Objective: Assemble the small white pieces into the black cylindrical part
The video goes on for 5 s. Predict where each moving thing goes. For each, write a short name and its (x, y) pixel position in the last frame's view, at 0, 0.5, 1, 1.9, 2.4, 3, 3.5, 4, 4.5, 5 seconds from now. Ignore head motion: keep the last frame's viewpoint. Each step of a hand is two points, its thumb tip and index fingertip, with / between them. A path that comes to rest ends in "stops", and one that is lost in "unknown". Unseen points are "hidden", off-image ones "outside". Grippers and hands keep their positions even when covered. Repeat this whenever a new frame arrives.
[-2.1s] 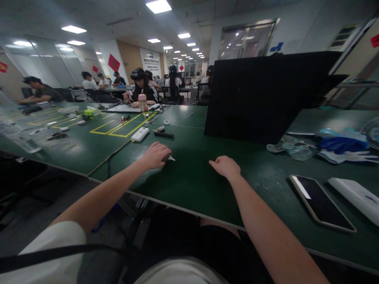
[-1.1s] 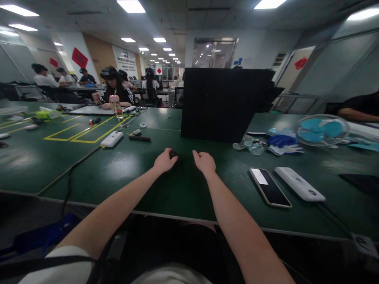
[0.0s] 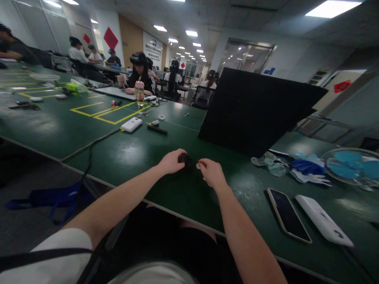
black cylindrical housing: (185, 159) (185, 163) (186, 161) (184, 160) (185, 162) (184, 161) (138, 143) (131, 133) (196, 158) (197, 147)
small white round gear: (198, 166) (189, 164) (187, 162) (186, 162) (186, 164) (186, 163) (138, 143) (139, 157) stops
small white pointed piece: hidden hidden (208, 175) (193, 160) (192, 165) (193, 164) (144, 144) (146, 148) stops
left hand: (183, 163)/(187, 154) (185, 170)/(190, 160) (184, 166)/(187, 156) (188, 166)/(186, 158) (187, 169)/(187, 159) (186, 167)/(186, 158) (139, 148)/(140, 139) (135, 136)/(128, 130) (194, 160)/(190, 152) (199, 151)/(194, 146)
right hand: (199, 164)/(196, 163) (193, 163)/(190, 162) (207, 176)/(208, 172) (197, 158)/(197, 153) (193, 163)/(196, 168) (200, 162)/(204, 171) (200, 163)/(203, 170) (202, 160)/(204, 168) (219, 151)/(213, 163) (219, 154)/(215, 162)

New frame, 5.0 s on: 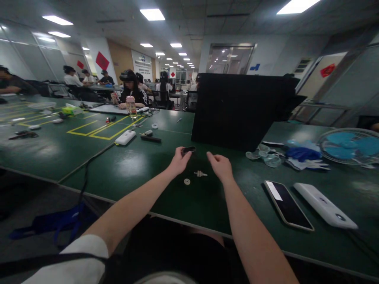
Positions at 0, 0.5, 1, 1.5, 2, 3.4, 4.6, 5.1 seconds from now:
black cylindrical housing: (188, 150) (177, 161) (179, 165) (179, 165) (180, 165) (178, 163) (129, 147) (172, 154)
small white round gear: (187, 181) (188, 170) (185, 168) (183, 166) (183, 166) hidden (139, 172) (139, 172)
small white pointed piece: (200, 174) (199, 173) (198, 173) (197, 173) (196, 160) (184, 163) (143, 158) (143, 158)
left hand: (189, 153)/(185, 150) (180, 164)/(178, 156) (182, 171)/(183, 161) (181, 170)/(182, 161) (183, 170)/(181, 161) (182, 168)/(180, 160) (135, 150)/(130, 144) (174, 156)/(169, 151)
right hand: (208, 154)/(207, 161) (187, 173)/(186, 170) (183, 169)/(182, 170) (200, 168)/(198, 161) (194, 161)/(194, 159) (182, 165)/(183, 161) (189, 157)/(185, 164) (197, 155)/(190, 164)

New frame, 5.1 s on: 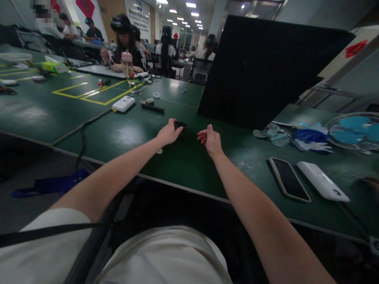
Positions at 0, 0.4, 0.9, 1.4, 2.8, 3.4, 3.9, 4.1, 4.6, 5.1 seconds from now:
black cylindrical housing: (179, 125) (200, 131) (191, 123) (187, 130) (184, 134) stops
small white round gear: (160, 151) (160, 151) (160, 151) hidden (184, 134) (187, 138) stops
small white pointed piece: (147, 127) (147, 127) (147, 127) (147, 127) (195, 136) (198, 133) (195, 136) (195, 136) (193, 139) (192, 139)
left hand: (181, 127)/(176, 121) (203, 133)/(198, 127) (193, 122)/(188, 121) (190, 132)/(188, 125) (182, 139)/(185, 129) (188, 142)/(188, 134) stops
right hand: (210, 125)/(199, 136) (217, 123)/(207, 127) (181, 158)/(186, 147) (187, 156)/(185, 151) (194, 139)/(192, 133) (197, 138)/(198, 136) (195, 138)/(193, 134) (196, 138)/(194, 135) (197, 140)/(193, 135) (195, 133)/(199, 144)

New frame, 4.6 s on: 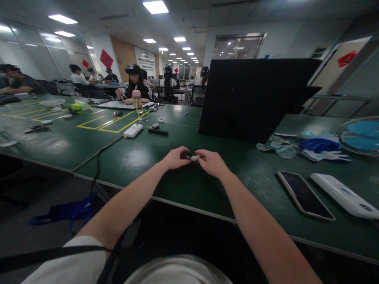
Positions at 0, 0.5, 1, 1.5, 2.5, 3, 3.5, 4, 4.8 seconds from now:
black cylindrical housing: (186, 155) (185, 156) (145, 144) (136, 133) (215, 162) (185, 148) (190, 155) stops
small white round gear: (188, 157) (187, 157) (139, 157) (139, 157) hidden hidden (198, 161) (194, 158) (191, 156)
small white pointed piece: (194, 158) (194, 158) (152, 146) (149, 147) (149, 147) (149, 147) hidden hidden (206, 159)
left hand: (190, 162)/(189, 153) (188, 162)/(190, 153) (148, 149)/(150, 140) (142, 137)/(138, 131) (221, 168)/(218, 160) (186, 151)/(184, 142) (189, 158)/(191, 148) (194, 165)/(197, 155) (190, 159)/(190, 151)
right hand: (198, 158)/(194, 154) (195, 152)/(200, 162) (197, 151)/(201, 162) (197, 152)/(201, 162) (221, 139)/(215, 151) (197, 167)/(200, 167) (198, 161)/(198, 161) (196, 158)/(196, 159) (205, 160)/(203, 158)

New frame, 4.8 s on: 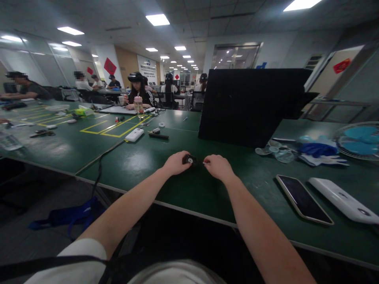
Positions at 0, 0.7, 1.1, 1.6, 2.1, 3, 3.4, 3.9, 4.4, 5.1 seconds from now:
black cylindrical housing: (189, 160) (188, 160) (189, 160) (187, 158) (188, 159) (171, 150) (162, 146) (153, 141) (196, 154) (180, 149)
small white round gear: (190, 160) (191, 161) (191, 160) hidden hidden hidden hidden (150, 158) (168, 164) (193, 171)
small white pointed piece: (205, 163) (196, 159) (196, 160) (195, 159) (197, 159) (178, 152) (151, 153) (157, 150) hidden hidden
left hand: (190, 163)/(190, 155) (192, 164)/(190, 157) (191, 165)/(190, 157) (191, 163)/(189, 155) (191, 163)/(190, 155) (173, 156)/(174, 148) (145, 153)/(152, 146) (156, 140)/(152, 137) (199, 158)/(197, 151) (182, 152)/(180, 144)
right hand: (204, 164)/(203, 162) (198, 158)/(198, 158) (197, 156)/(200, 163) (199, 153)/(203, 165) (208, 147)/(205, 156) (204, 150)/(205, 163) (201, 152)/(202, 164) (204, 151)/(204, 164) (221, 142)/(214, 154) (193, 173)/(192, 167)

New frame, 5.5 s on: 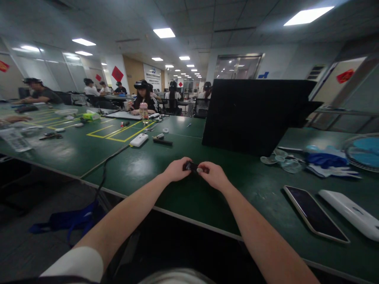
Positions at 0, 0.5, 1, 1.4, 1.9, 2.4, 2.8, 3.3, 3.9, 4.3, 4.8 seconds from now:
small white round gear: (200, 170) (197, 170) (194, 170) (192, 167) (193, 169) (192, 168) (192, 168) (192, 167) (193, 168) hidden hidden
small white pointed piece: hidden hidden hidden (202, 171) (199, 166) (200, 164) (198, 167) (198, 166) (199, 168) (194, 164) (146, 156)
left hand: (190, 171)/(192, 161) (194, 176)/(196, 165) (194, 177)/(195, 167) (191, 171)/(192, 162) (193, 173)/(193, 164) (193, 173)/(191, 164) (193, 173)/(192, 164) (193, 173)/(191, 164) (194, 173)/(193, 164) (188, 167)/(187, 160) (140, 157)/(148, 151)
right hand: (199, 172)/(197, 170) (196, 167)/(193, 166) (198, 168)/(198, 165) (204, 175)/(201, 169) (198, 167)/(197, 164) (199, 166)/(198, 163) (198, 168)/(197, 167) (206, 170)/(209, 173) stops

